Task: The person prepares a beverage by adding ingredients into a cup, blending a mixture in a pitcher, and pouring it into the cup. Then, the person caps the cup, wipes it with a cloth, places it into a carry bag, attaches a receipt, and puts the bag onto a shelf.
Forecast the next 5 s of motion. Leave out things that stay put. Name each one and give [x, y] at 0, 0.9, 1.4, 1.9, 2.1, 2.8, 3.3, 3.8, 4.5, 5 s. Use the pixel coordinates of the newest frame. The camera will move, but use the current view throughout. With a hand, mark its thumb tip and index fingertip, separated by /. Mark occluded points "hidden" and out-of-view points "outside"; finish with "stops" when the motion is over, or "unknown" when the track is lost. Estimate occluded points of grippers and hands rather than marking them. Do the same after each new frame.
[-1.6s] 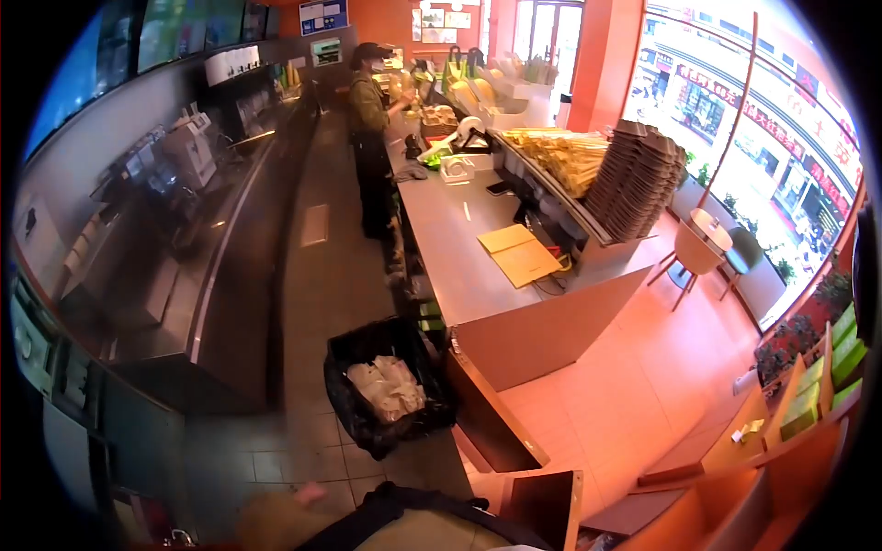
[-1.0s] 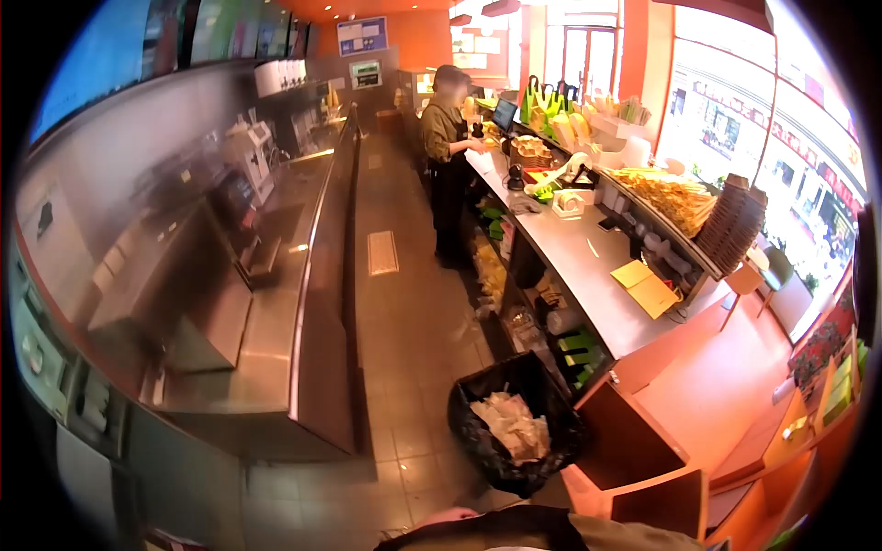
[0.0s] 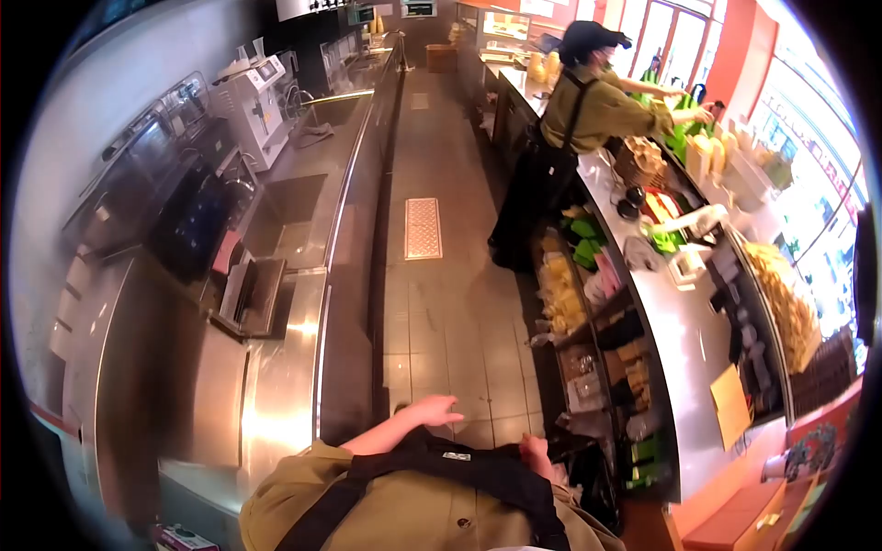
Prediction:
left hand: [462, 422]/[458, 407] [475, 57]/[490, 65] [456, 26]/[475, 27] [472, 99]/[470, 103] [421, 99]/[416, 105] [419, 86]/[418, 89] [429, 61]/[428, 63] [413, 64]/[414, 65] [408, 49]/[409, 49] [406, 32]/[405, 33]

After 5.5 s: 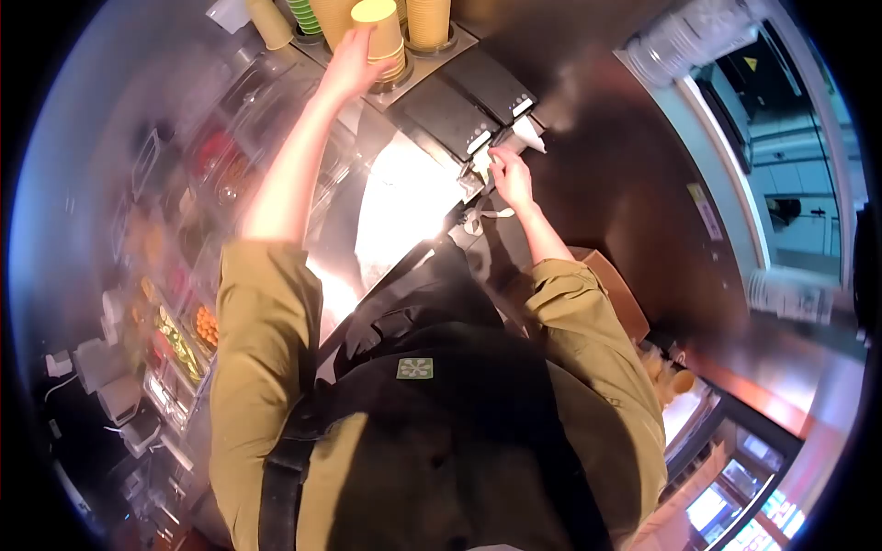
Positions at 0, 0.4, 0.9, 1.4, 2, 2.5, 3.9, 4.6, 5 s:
yellow paper cup: [378, 28] [377, 31] outside [319, 190] [269, 201] [217, 231] [177, 229] [181, 227] [187, 217]
printed order sticker: hidden hidden hidden [480, 165] [254, 211] [204, 244] [172, 228] [180, 225] [185, 212]
long steel ladle: hidden hidden hidden hidden hidden [156, 181] [203, 147] [196, 159] [210, 156]
left hand: [393, 56]/[376, 25] [403, 16]/[367, 1] outside [287, 210]/[326, 187] [233, 223]/[251, 196] [187, 255]/[203, 234] [153, 245]/[165, 231] [161, 229]/[169, 227] [168, 216]/[172, 217]
right hand: [493, 165]/[492, 151] [492, 154]/[490, 149] [494, 154]/[490, 147] [489, 149]/[489, 145] [257, 203]/[258, 180] [187, 249]/[197, 208] [214, 137]/[221, 136] [212, 142]/[214, 140] [225, 135]/[227, 137]

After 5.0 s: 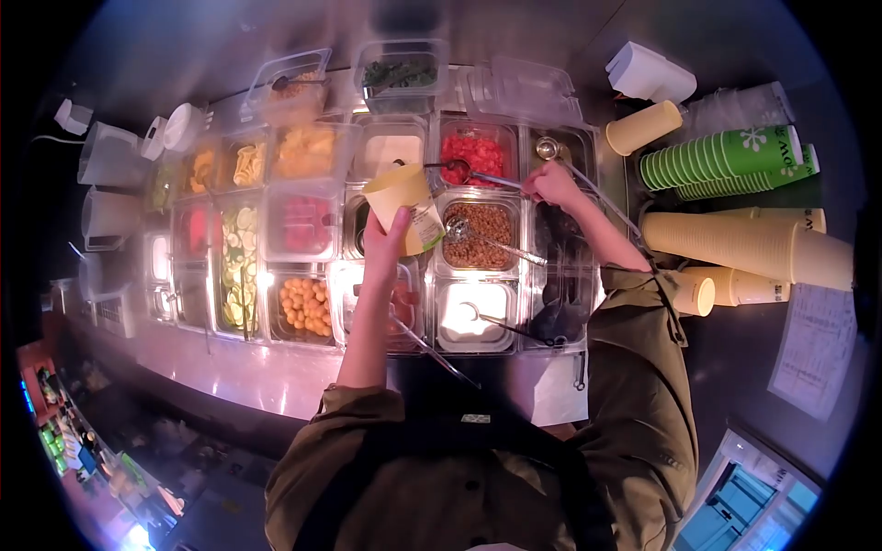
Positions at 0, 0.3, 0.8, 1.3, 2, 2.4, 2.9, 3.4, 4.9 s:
yellow paper cup: [404, 208] [416, 202] [390, 220] [402, 235] [410, 240] [424, 235] [444, 229] [454, 210] [447, 210]
long steel ladle: [487, 178] [516, 170] [510, 159] [499, 173] [498, 174] [508, 154] [510, 175] [523, 184] [516, 188]
left hand: [404, 209]/[394, 197] [439, 225]/[403, 189] [416, 242]/[376, 209] [427, 266]/[387, 225] [432, 271]/[398, 228] [444, 265]/[408, 224] [462, 258]/[425, 212] [466, 236]/[431, 191] [461, 235]/[419, 194]
right hand: [526, 188]/[523, 190] [554, 188]/[551, 194] [554, 191]/[553, 187] [534, 191]/[536, 195] [541, 194]/[542, 196] [542, 193]/[544, 191] [546, 198]/[545, 196] [550, 206]/[551, 203] [554, 210]/[553, 205]

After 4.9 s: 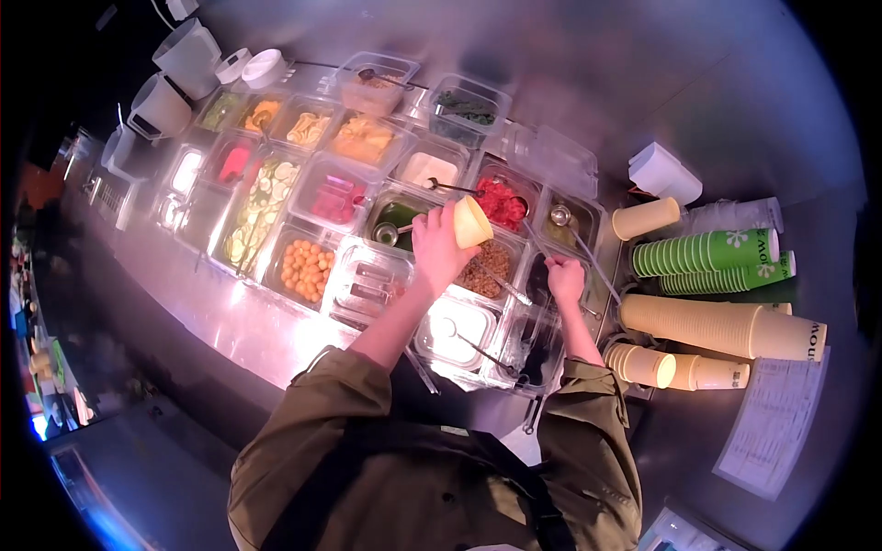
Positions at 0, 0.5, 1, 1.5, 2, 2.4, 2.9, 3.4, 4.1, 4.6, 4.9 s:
yellow paper cup: [470, 223] [499, 219] [420, 291] [166, 317] [119, 254] [124, 223] [117, 224] [124, 227] [131, 204] [150, 256] [164, 203]
printed order sticker: hidden hidden hidden hidden hidden hidden hidden [131, 232] [137, 210] hidden hidden
long steel ladle: [528, 229] [526, 248] [529, 221] [433, 235] hidden hidden hidden hidden hidden hidden hidden
long-handled metal spoon: hidden hidden hidden [185, 209] [185, 209] [185, 209] [170, 215] [159, 223] [137, 217] stops
left hand: [473, 249]/[453, 202] [503, 247]/[478, 202] [429, 313]/[408, 258] [179, 316]/[161, 314] [126, 257]/[118, 251] [126, 229]/[124, 221] [122, 228]/[115, 221] [119, 234]/[121, 226] [120, 209]/[130, 198] [143, 261]/[159, 233] [159, 211]/[171, 184]
right hand: [552, 261]/[552, 257] [565, 301]/[565, 277] [550, 247]/[550, 251] [231, 250]/[238, 237] [174, 204]/[179, 191] [193, 175]/[202, 166] [173, 217]/[180, 216] [174, 233]/[174, 233] [200, 200]/[202, 195] [204, 248]/[211, 258] [205, 250]/[208, 254]

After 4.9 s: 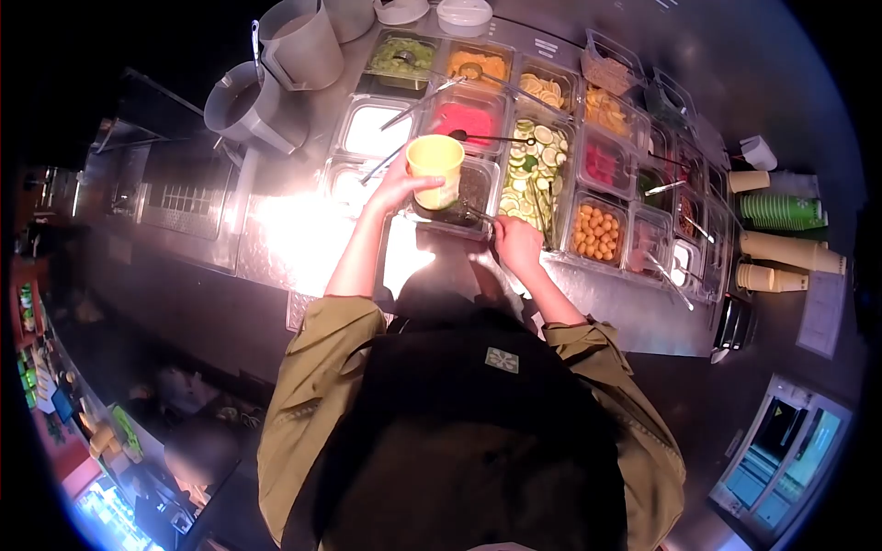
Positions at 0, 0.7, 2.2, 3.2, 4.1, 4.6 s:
yellow paper cup: [436, 171] [415, 245] [378, 201] [399, 236] [679, 302] [696, 286]
left hand: [442, 183]/[431, 143] [431, 266]/[406, 227] [403, 220]/[367, 188] [424, 249]/[376, 216] [678, 322]/[679, 281] [693, 300]/[700, 270]
right hand: [496, 227]/[498, 231] [519, 235]/[522, 232] [519, 232]/[519, 230] [507, 241]/[501, 236] [711, 291]/[712, 289] [700, 295]/[697, 292]

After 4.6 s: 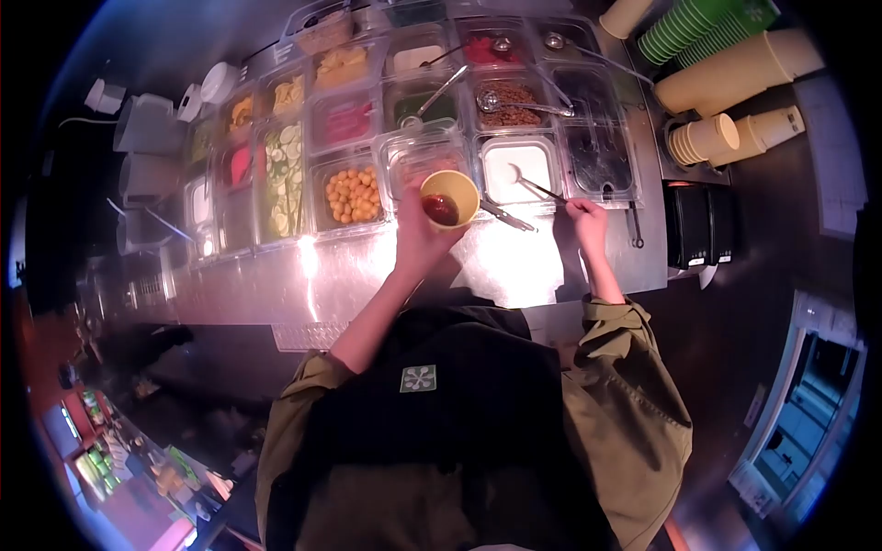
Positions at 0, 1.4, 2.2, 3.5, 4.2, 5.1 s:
yellow paper cup: [448, 201] [351, 247] [356, 118] [386, 61] [263, 218] [203, 462]
black measuring spoon: [444, 55] [444, 55] [425, 61] hidden hidden hidden
left hand: [465, 224]/[432, 176] [379, 262]/[331, 229] [378, 131]/[339, 106] [404, 73]/[362, 56] [285, 225]/[239, 214] [207, 475]/[187, 471]
right hand: [572, 202]/[568, 198] [471, 118]/[475, 89] [458, 45]/[452, 53] [454, 47]/[452, 46] [423, 61]/[435, 52] [222, 462]/[201, 446]

